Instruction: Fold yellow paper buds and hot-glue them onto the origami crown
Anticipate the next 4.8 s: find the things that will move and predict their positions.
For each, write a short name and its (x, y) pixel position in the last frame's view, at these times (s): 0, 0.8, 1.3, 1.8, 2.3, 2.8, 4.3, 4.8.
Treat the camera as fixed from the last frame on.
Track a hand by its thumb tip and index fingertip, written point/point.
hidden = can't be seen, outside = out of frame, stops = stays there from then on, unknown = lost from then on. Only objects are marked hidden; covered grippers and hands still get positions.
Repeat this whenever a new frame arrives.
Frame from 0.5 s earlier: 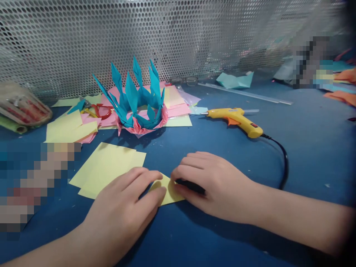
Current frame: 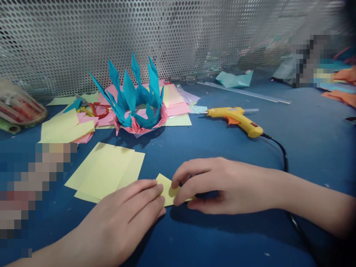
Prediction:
folded yellow paper: (167, 192) (166, 194) (162, 191) (164, 191) (173, 198) (169, 195) (173, 196) (172, 197)
left hand: (162, 207)/(168, 200) (160, 237)/(174, 224) (158, 238)/(175, 221) (147, 223)/(166, 203) (139, 215)/(167, 193) (158, 210)/(165, 198) (159, 218)/(173, 208) (162, 222)/(176, 212)
right hand: (192, 203)/(176, 209) (192, 206)/(176, 214) (187, 224)/(191, 227) (186, 235)/(178, 229) (194, 190)/(181, 200) (199, 223)/(181, 204) (181, 190)/(183, 198) (169, 188)/(179, 191)

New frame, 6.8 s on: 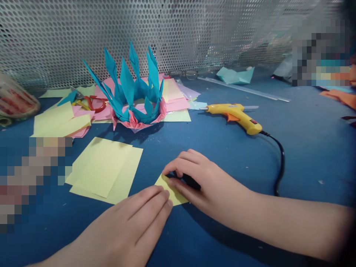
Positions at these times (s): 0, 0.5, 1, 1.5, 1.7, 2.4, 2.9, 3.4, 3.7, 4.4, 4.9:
folded yellow paper: (171, 191) (170, 191) (164, 192) (166, 191) (165, 199) (165, 186) (170, 181) stops
left hand: (153, 220)/(172, 209) (160, 224)/(173, 212) (159, 233)/(178, 216) (157, 211)/(177, 203) (165, 226)/(171, 193) (157, 210)/(161, 192) (158, 210)/(170, 194) (164, 214)/(169, 197) (162, 214)/(170, 198) (156, 211)/(168, 198) (156, 211)/(170, 199)
right hand: (172, 177)/(165, 180) (175, 183)/(167, 185) (180, 195)/(166, 185) (179, 203)/(184, 215) (175, 206)/(183, 216) (174, 213)/(170, 183) (181, 169)/(176, 166) (185, 166)/(177, 169) (183, 173)/(175, 178) (184, 197)/(175, 206) (180, 174)/(178, 177)

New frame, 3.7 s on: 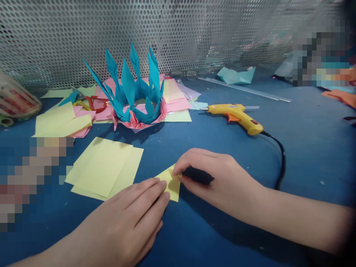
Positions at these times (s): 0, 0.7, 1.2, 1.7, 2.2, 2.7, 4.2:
left hand: (162, 214)/(170, 198) (157, 211)/(169, 198) (156, 210)/(171, 199) (153, 212)/(168, 199) (153, 211)/(168, 201) (151, 213)/(168, 202) (168, 258)/(176, 198)
right hand: (184, 173)/(176, 178) (184, 197)/(175, 206) (180, 174)/(178, 177) (183, 176)/(182, 187) (183, 189)/(180, 194) (181, 187)/(178, 190) (192, 178)/(177, 183)

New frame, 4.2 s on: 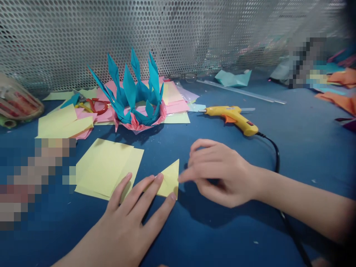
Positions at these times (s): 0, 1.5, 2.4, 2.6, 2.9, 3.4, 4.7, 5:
folded yellow paper: (170, 180) (171, 186) (169, 189) (173, 190) (177, 190) (172, 186) stops
left hand: (168, 253)/(176, 196) (155, 231)/(184, 220) (157, 224)/(171, 205) (154, 223)/(176, 201) (158, 227)/(176, 205) (162, 231)/(178, 202) (173, 238)/(181, 205) (172, 234)/(184, 195)
right hand: (190, 177)/(176, 181) (184, 187)/(160, 152) (186, 202)/(172, 209) (194, 200)/(186, 215) (187, 201)/(191, 204) (179, 183)/(190, 192) (181, 180)/(185, 187) (177, 185)/(184, 188)

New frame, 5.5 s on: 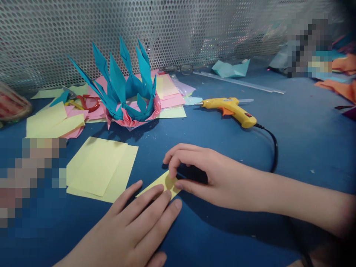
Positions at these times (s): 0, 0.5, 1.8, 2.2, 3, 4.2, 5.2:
folded yellow paper: (165, 185) (167, 187) (167, 186) (168, 189) (167, 189) (163, 188) (144, 189)
left hand: (158, 233)/(178, 206) (158, 230)/(178, 204) (149, 222)/(170, 200) (150, 221)/(170, 200) (157, 229)/(169, 200) (142, 187)/(152, 165) (142, 177)/(138, 185)
right hand: (178, 182)/(173, 184) (175, 185)/(162, 168) (177, 179)/(170, 190) (180, 183)/(171, 188) (183, 191)/(168, 191) (174, 205)/(173, 194) (160, 205)/(152, 198)

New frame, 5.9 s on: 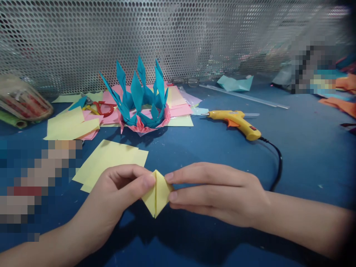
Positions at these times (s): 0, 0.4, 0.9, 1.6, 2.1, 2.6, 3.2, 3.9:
folded yellow paper: (157, 194) (158, 199) (161, 197) (160, 194) (158, 200) (161, 193) (164, 193) (163, 198)
left hand: (158, 177)/(153, 193) (163, 190)/(160, 189) (166, 186)/(166, 191) (169, 183)/(167, 194) (163, 198)/(165, 188) (167, 190)/(170, 189) (170, 204)/(175, 190) (169, 198)/(174, 182)
right hand: (182, 205)/(172, 202) (185, 203)/(171, 203) (182, 196)/(172, 199) (183, 192)/(172, 197) (172, 203)/(168, 204) (166, 193)/(168, 195) (171, 192)/(180, 201) (165, 189)/(181, 200)

